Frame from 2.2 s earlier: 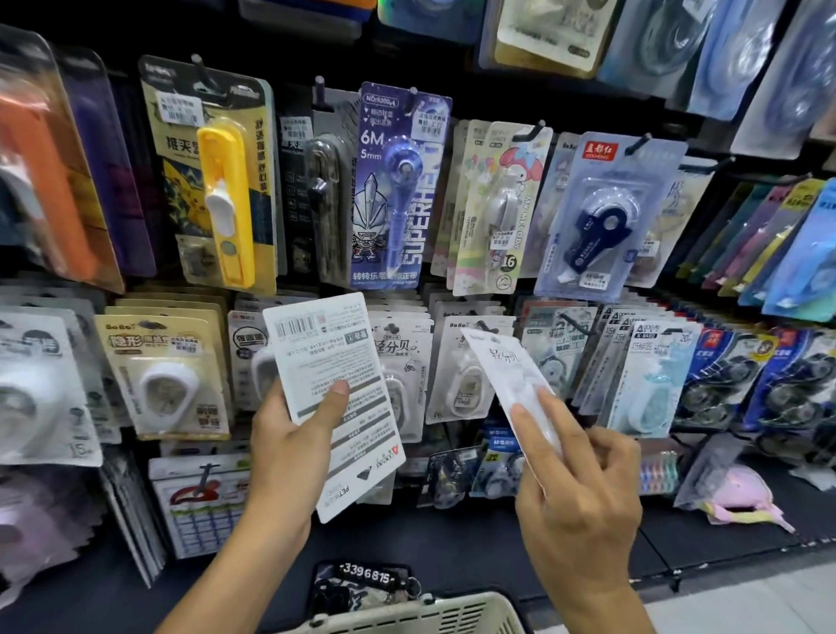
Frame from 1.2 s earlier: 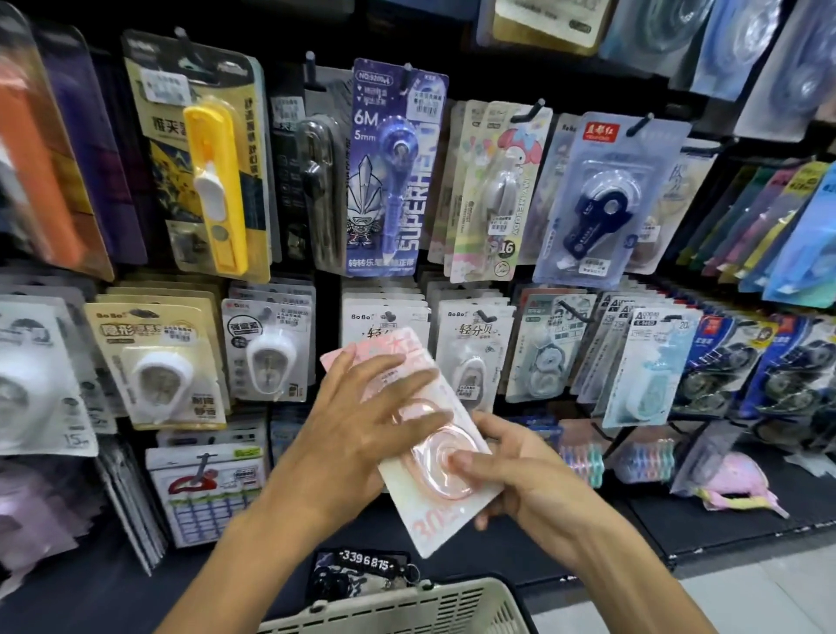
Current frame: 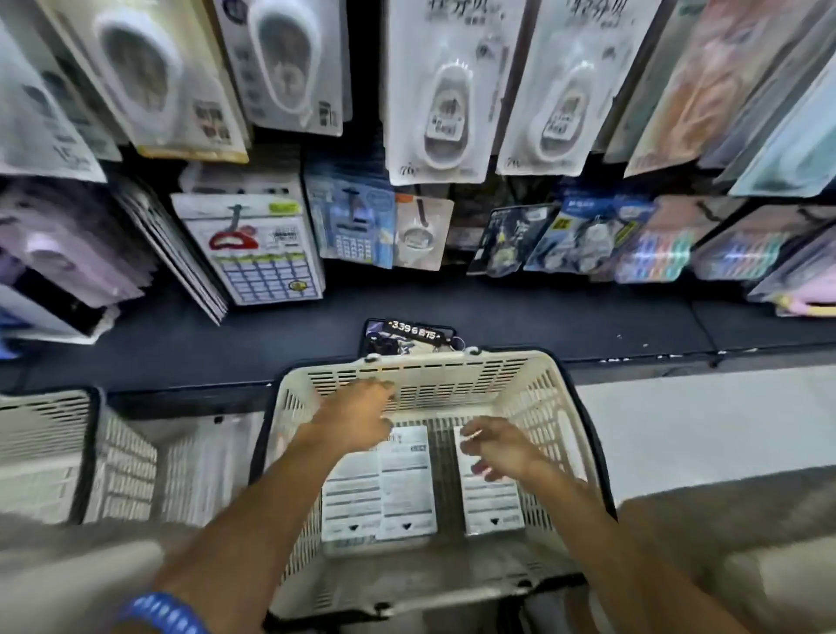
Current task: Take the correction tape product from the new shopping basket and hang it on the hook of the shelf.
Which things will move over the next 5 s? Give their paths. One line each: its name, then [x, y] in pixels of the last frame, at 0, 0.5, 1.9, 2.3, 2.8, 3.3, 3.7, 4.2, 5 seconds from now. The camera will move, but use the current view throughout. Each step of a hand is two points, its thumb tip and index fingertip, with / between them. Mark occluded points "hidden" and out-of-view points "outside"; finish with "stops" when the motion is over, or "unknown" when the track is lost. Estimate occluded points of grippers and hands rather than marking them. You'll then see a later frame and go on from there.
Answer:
purple correction tape pack: [408, 481] [408, 481] hidden [551, 230] [577, 180] [748, 61] [765, 107] [676, 87] [676, 87]
green correction tape pack: [350, 494] [368, 468] [412, 457] [566, 305] [508, 111] [557, 24] outside [668, 79] [774, 85]
green correction tape pack: [489, 484] [461, 479] [453, 453] [565, 338] [443, 98] outside outside [571, 93] [551, 21]
left hand: [383, 417]/[393, 390] [359, 473]/[366, 453] [458, 450]/[431, 396] [534, 287]/[608, 222] [491, 185]/outside [611, 97]/[559, 56] [629, 68]/[592, 14] [675, 106]/[608, 49] [554, 65]/[535, 13]
right hand: [467, 446]/[462, 441] [464, 487]/[478, 466] [446, 476]/[439, 444] [653, 245]/[530, 277] [612, 256]/[551, 220] [817, 71]/[823, 48] [825, 107]/[831, 99] [717, 112]/[712, 94] [782, 130]/[806, 83]

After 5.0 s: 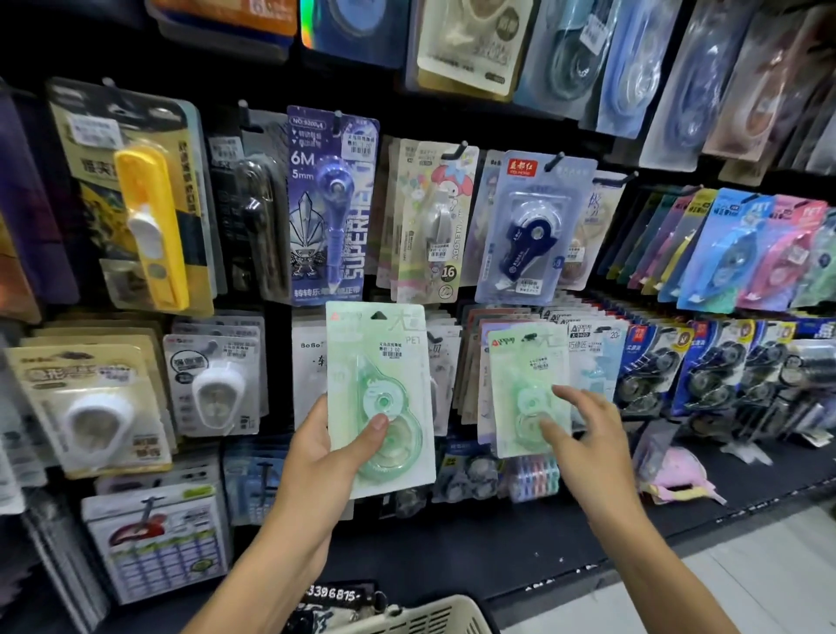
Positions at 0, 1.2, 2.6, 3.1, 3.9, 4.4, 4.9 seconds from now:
green correction tape pack: [529, 390] [499, 394] hidden hidden hidden hidden hidden
green correction tape pack: [380, 399] [549, 406] [518, 385] [527, 388] stops
left hand: [385, 422]/[375, 384] [387, 462]/[385, 394] [374, 464]/[381, 408] [356, 455]/[359, 387] [108, 437]/[62, 377] outside outside
right hand: [542, 415]/[544, 389] [547, 386]/[553, 365] [500, 398]/[514, 353] [411, 412]/[404, 365] [177, 476]/[150, 417] [130, 501]/[103, 434] [166, 504]/[133, 434]

